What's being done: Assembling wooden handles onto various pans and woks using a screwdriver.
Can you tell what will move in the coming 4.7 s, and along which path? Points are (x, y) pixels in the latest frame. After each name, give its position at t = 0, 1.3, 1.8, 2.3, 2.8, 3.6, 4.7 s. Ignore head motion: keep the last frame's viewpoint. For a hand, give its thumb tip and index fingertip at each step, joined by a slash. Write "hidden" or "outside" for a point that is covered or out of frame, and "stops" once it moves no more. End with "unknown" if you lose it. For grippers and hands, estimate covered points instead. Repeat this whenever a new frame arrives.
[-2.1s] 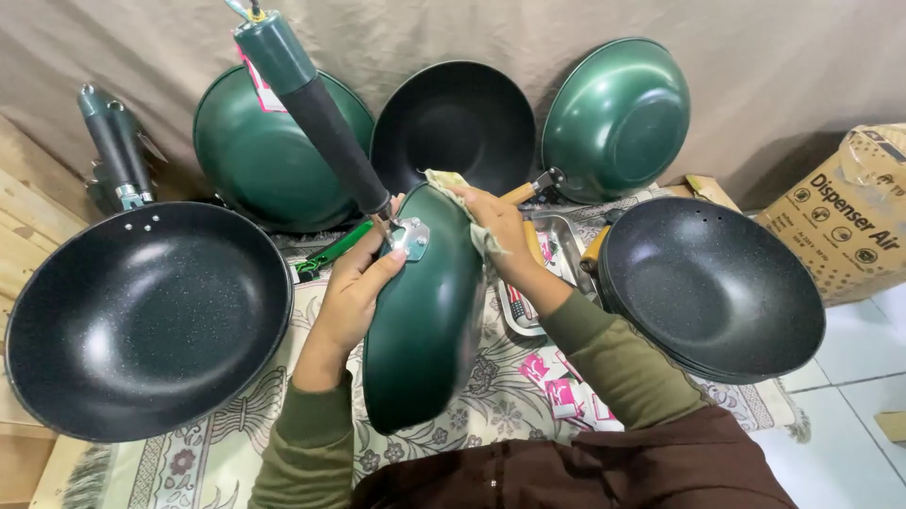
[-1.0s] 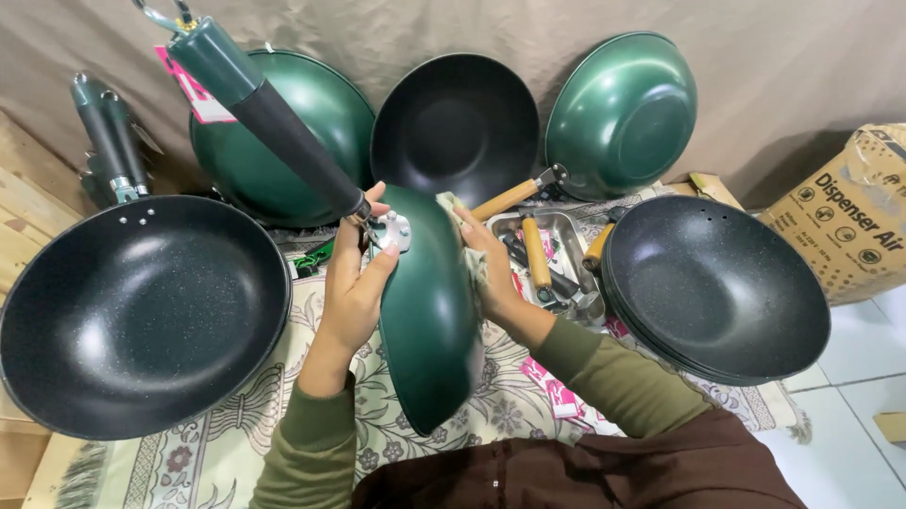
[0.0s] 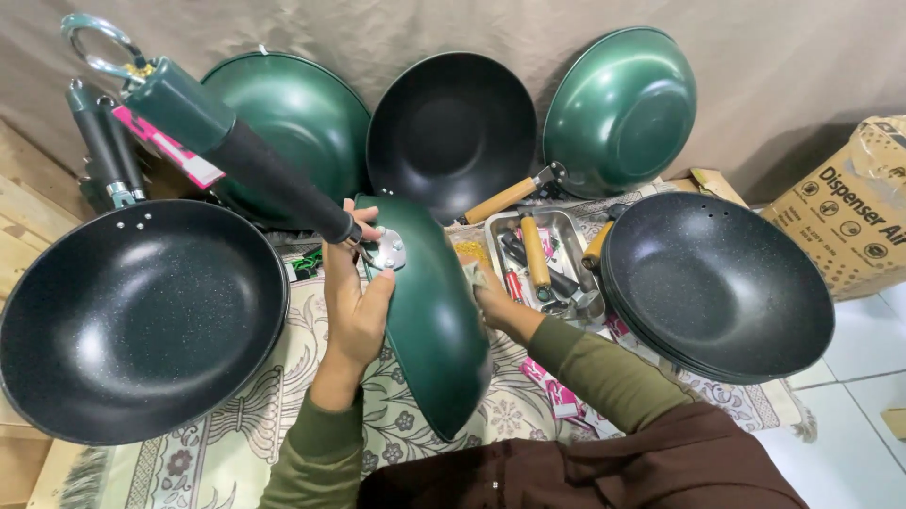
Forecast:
green wok with black and green handle: (430, 311) (439, 319) (432, 291) (422, 293) (425, 303) (424, 285) (393, 277)
pale green wiping cloth: (474, 280) (475, 284) (475, 277) (475, 269) (519, 341) (471, 355) (471, 355)
left hand: (388, 269)/(381, 238) (412, 302)/(373, 234) (405, 249)/(360, 266) (382, 251)/(348, 264) (394, 286)/(345, 267) (332, 269)/(330, 247) (313, 352)/(317, 351)
right hand: (470, 258)/(452, 263) (449, 245)/(432, 244) (488, 278)/(480, 275) (455, 249)/(433, 237) (470, 259)/(458, 253) (521, 289)/(470, 226) (496, 295)/(501, 245)

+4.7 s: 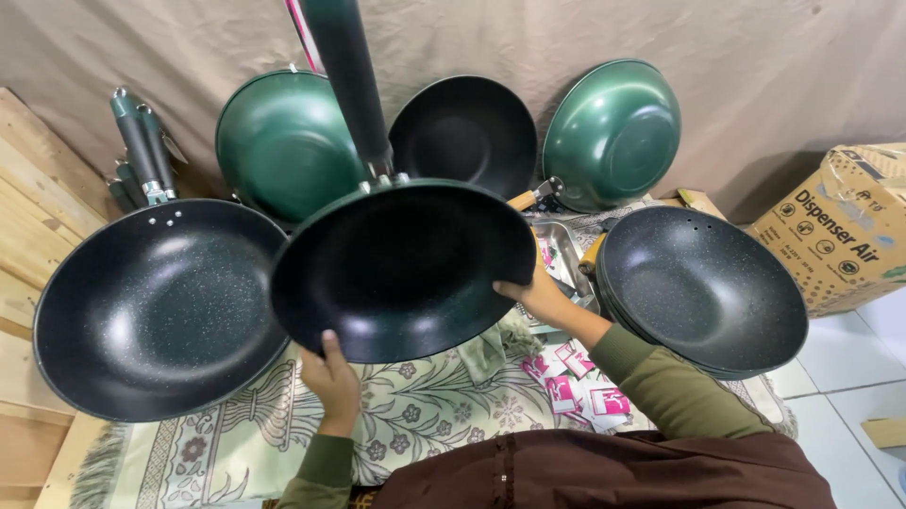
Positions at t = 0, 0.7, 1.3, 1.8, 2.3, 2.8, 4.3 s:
green wok with black and green handle: (403, 271) (181, 292) (138, 318) (143, 321) (181, 318) stops
left hand: (329, 335)/(332, 334) (89, 382)/(51, 366) (30, 401)/(1, 381) (80, 394)/outside (324, 340)/(299, 317) (515, 295)/(521, 285) (612, 273)/(600, 275)
right hand: (501, 288)/(506, 242) (331, 302)/(329, 255) (271, 325)/(278, 275) (263, 344)/(286, 287) (394, 414)/(372, 395) (567, 260)/(561, 237) (807, 290)/(798, 282)

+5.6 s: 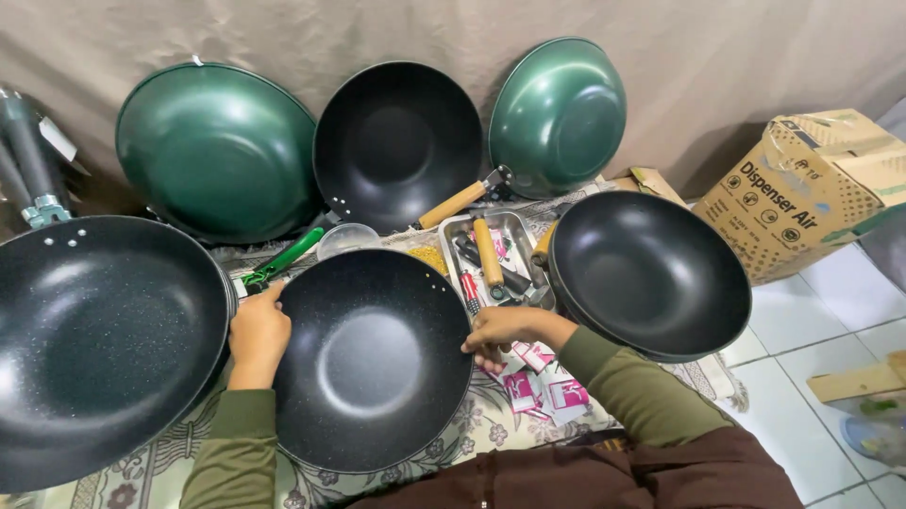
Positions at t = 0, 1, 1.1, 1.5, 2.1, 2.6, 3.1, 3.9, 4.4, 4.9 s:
green wok with speckled interior and mounting holes: (371, 359) (352, 372) (352, 372) (352, 372) (352, 372) (352, 372) (352, 372) (352, 372) (355, 373) (362, 377)
wooden handle with black hanging loop: (487, 253) (484, 247) (484, 245) (482, 249) (507, 227) (502, 221) (485, 232) (480, 208) (493, 212) (512, 194)
left hand: (274, 303)/(284, 288) (422, 275)/(422, 256) (451, 275)/(454, 261) (486, 285)/(485, 266) (481, 276)/(485, 250) (468, 267)/(458, 227) (461, 286)/(463, 279) (450, 280)/(438, 265) (485, 329)/(427, 300) (476, 379)/(455, 336)
right hand: (468, 351)/(479, 363) (478, 273)/(478, 266) (485, 267)/(487, 253) (481, 274)/(493, 244) (506, 241)/(519, 220) (509, 225)/(520, 209) (497, 204)/(510, 187) (444, 265)/(450, 245) (455, 263)/(462, 244) (466, 244)/(475, 225)

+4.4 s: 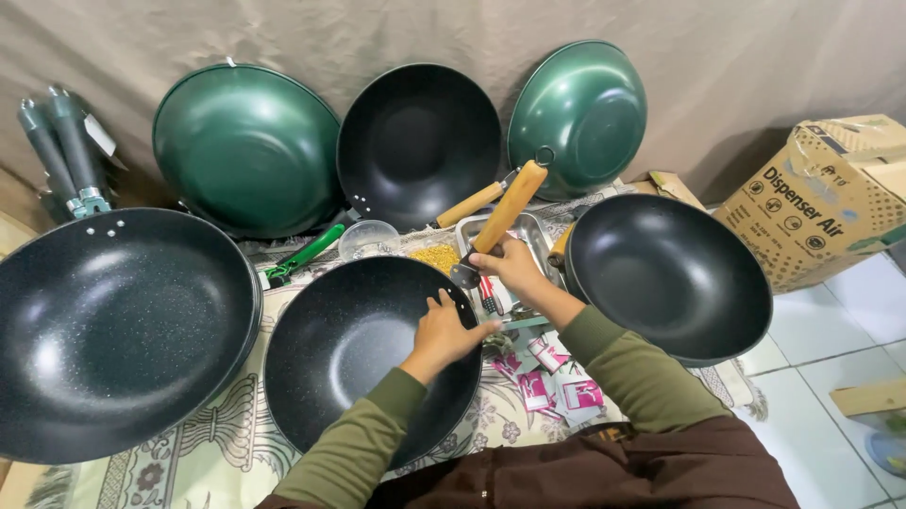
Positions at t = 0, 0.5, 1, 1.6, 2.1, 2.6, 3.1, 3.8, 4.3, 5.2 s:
green wok with speckled interior and mounting holes: (372, 362) (378, 366) (404, 345) (388, 327) (383, 334) stops
wooden handle with black hanging loop: (508, 208) (528, 190) (561, 151) (492, 158) (457, 169) (446, 171) (435, 172) (420, 192) (382, 190) (382, 198)
left hand: (499, 322)/(442, 293) (490, 371)/(469, 329) (415, 336)/(439, 296) (366, 276)/(374, 281) (359, 279)/(369, 288) (358, 283)/(368, 293) (358, 283)/(365, 295) (394, 307)/(390, 295) (373, 305)/(369, 299) (373, 309)/(372, 304)
right hand: (470, 257)/(477, 239) (482, 238)/(490, 220) (501, 202)/(505, 179) (433, 252)/(429, 196) (415, 264)/(406, 212) (407, 268)/(399, 210) (408, 267)/(402, 213) (399, 282)/(402, 210) (410, 290)/(393, 258) (395, 289)/(380, 270)

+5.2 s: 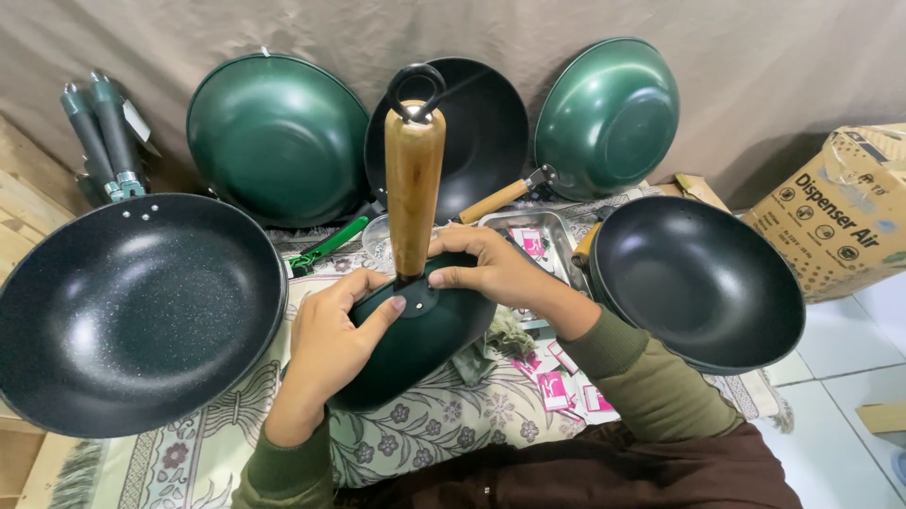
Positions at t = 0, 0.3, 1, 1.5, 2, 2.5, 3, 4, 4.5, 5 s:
green wok with speckled interior and mounting holes: (403, 332) (404, 332) (400, 333) (401, 335) (404, 336) (403, 336) (402, 336) (366, 309) stops
wooden handle with black hanging loop: (412, 192) (408, 195) (400, 196) (405, 191) (404, 207) (403, 207) (399, 213) (184, 227) (159, 232) (180, 221)
small clear plastic cup of screws: (378, 239) (378, 239) (378, 239) (378, 239) (378, 239) (378, 239) (378, 239) hidden hidden (436, 219)
left hand: (399, 302)/(397, 297) (401, 302)/(395, 298) (401, 288)/(393, 293) (403, 288)/(396, 299) (409, 298)/(403, 303) (391, 299)/(405, 298) (410, 312)/(405, 310) (319, 307)/(309, 307) (309, 306)/(302, 306) (317, 301)/(307, 310)
right hand: (422, 283)/(407, 263) (424, 276)/(411, 263) (424, 280)/(413, 266) (421, 304)/(409, 273) (424, 313)/(411, 279) (419, 313)/(409, 277) (418, 314)/(405, 278) (437, 229)/(434, 219) (407, 225)/(410, 218) (455, 208)/(458, 207)

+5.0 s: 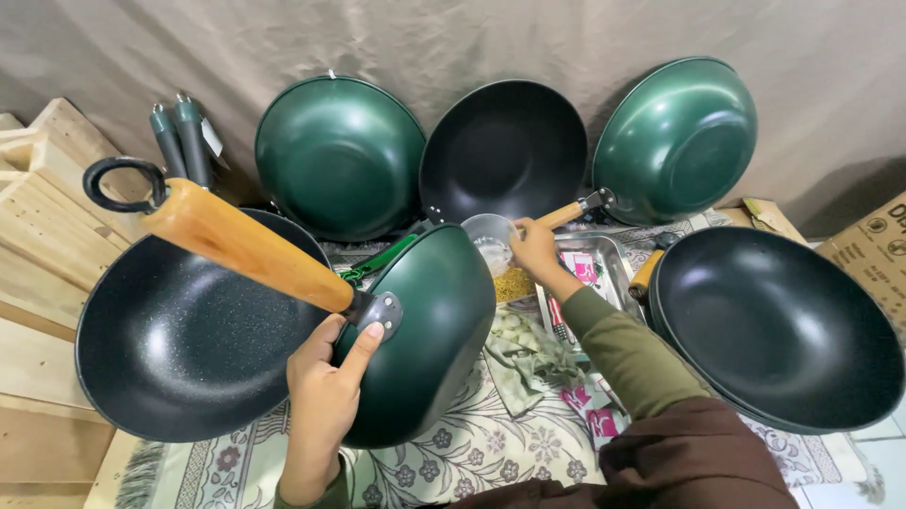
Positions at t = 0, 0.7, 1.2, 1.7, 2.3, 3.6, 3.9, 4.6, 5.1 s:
green wok with speckled interior and mounting holes: (416, 335) (421, 336) (417, 336) (415, 342) (421, 345) (433, 355) (437, 370) (440, 383) (443, 386)
wooden handle with black hanging loop: (255, 249) (266, 251) (273, 247) (301, 249) (330, 256) (374, 273) (399, 287) (444, 326) (461, 326)
small clear plastic cup of screws: (488, 243) (503, 269) (494, 265) hidden hidden hidden hidden hidden hidden
left hand: (374, 331)/(364, 338) (382, 336)/(374, 340) (382, 336)/(373, 326) (391, 341)/(387, 330) (399, 345)/(392, 340) (419, 352)/(410, 345) (429, 362)/(419, 359) (444, 381)/(431, 368) (449, 380)/(430, 365)
right hand: (508, 231)/(510, 230) (498, 274)/(497, 271) (503, 266)/(507, 266) (487, 253)/(497, 262) (486, 253)/(495, 260) (444, 228)/(442, 223) (424, 300)/(429, 283) (457, 315)/(433, 313) (457, 340)/(449, 357)

